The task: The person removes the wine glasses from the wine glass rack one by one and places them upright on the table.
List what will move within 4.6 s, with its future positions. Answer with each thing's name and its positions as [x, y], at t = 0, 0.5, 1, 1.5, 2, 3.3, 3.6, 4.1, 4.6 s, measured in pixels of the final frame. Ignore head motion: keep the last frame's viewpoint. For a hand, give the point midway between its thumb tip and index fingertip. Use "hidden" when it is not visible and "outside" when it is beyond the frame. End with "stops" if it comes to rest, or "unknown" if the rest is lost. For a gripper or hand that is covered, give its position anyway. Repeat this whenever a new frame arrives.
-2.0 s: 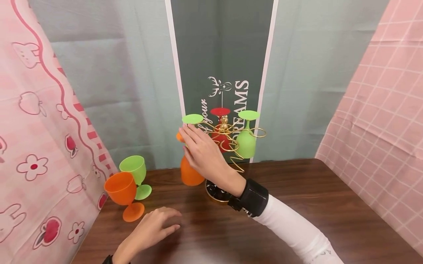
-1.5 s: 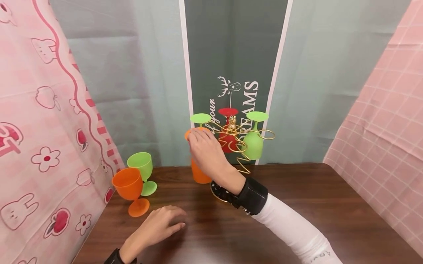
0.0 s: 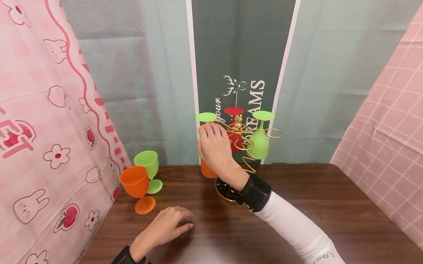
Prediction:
orange plastic wine glass: [209, 160] [206, 162] [209, 162] [207, 162] [210, 164] [207, 163] [207, 162] [202, 162] [201, 164]
left hand: [197, 225] [199, 228] [201, 230] [201, 232] [202, 232] [204, 236] stops
right hand: [203, 135] [200, 134] [203, 134] [204, 132] [206, 132] [204, 131] [201, 132] [196, 134] [194, 139]

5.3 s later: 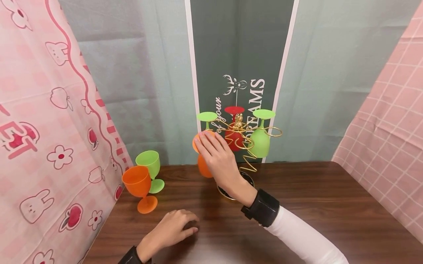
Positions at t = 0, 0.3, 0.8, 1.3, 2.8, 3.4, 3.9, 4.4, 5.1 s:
orange plastic wine glass: [206, 161] [208, 160] [215, 177] [228, 180] [209, 198] [207, 211] [207, 215] [202, 209] [187, 197]
left hand: [202, 230] [203, 231] [202, 231] [203, 229] [208, 204] [211, 209] [211, 211] [207, 206] [189, 193]
right hand: [203, 145] [213, 146] [233, 157] [258, 160] [227, 199] [210, 223] [210, 230] [215, 219] [225, 206]

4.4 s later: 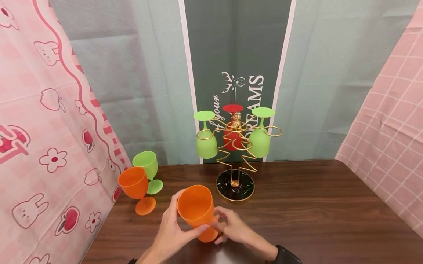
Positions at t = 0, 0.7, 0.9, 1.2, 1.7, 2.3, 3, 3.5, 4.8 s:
orange plastic wine glass: [199, 212] [184, 199] [184, 199] [181, 199] [173, 194] [170, 192] [166, 189] [162, 186] [162, 182]
left hand: [203, 210] [186, 196] [184, 196] [183, 194] [174, 190] [169, 188] [165, 186] [161, 185] [158, 185]
right hand: [212, 222] [223, 208] [223, 208] [223, 210] [222, 210] [222, 211] [222, 212] [223, 212] [228, 213]

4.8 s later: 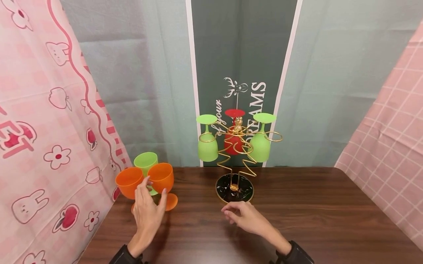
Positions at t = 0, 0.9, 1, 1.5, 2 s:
left hand: [159, 185] [201, 222] [203, 219] [221, 147] [245, 122]
right hand: [227, 216] [252, 196] [257, 194] [269, 192] [273, 192]

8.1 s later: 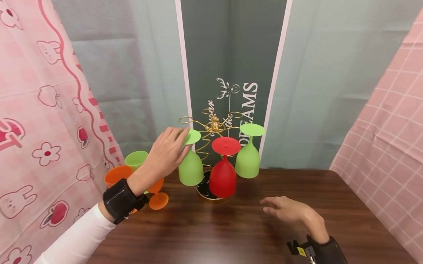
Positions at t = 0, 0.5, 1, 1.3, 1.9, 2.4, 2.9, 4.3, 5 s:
green plastic wine glass: [190, 163] [190, 162] [191, 158] [195, 159] [197, 159] [196, 161] [195, 161] [194, 164] [184, 183]
left hand: [194, 138] [195, 142] [197, 138] [201, 138] [205, 138] [206, 139] [207, 136] [195, 133] [166, 155]

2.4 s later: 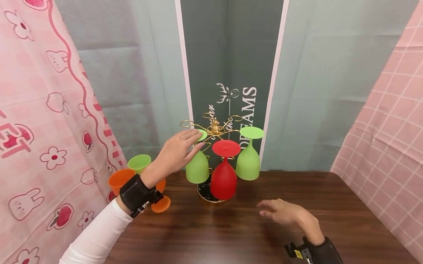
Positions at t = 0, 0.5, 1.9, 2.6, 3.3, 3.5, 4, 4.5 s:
green plastic wine glass: [197, 162] [197, 162] [195, 165] [186, 184] [207, 193] [212, 199] [217, 204] [218, 211]
left hand: [206, 141] [208, 138] [196, 135] [168, 157] [180, 192] [186, 199] [194, 208] [199, 216]
right hand: [264, 215] [264, 215] [263, 216] [261, 216] [253, 211] [251, 203] [238, 200] [223, 207]

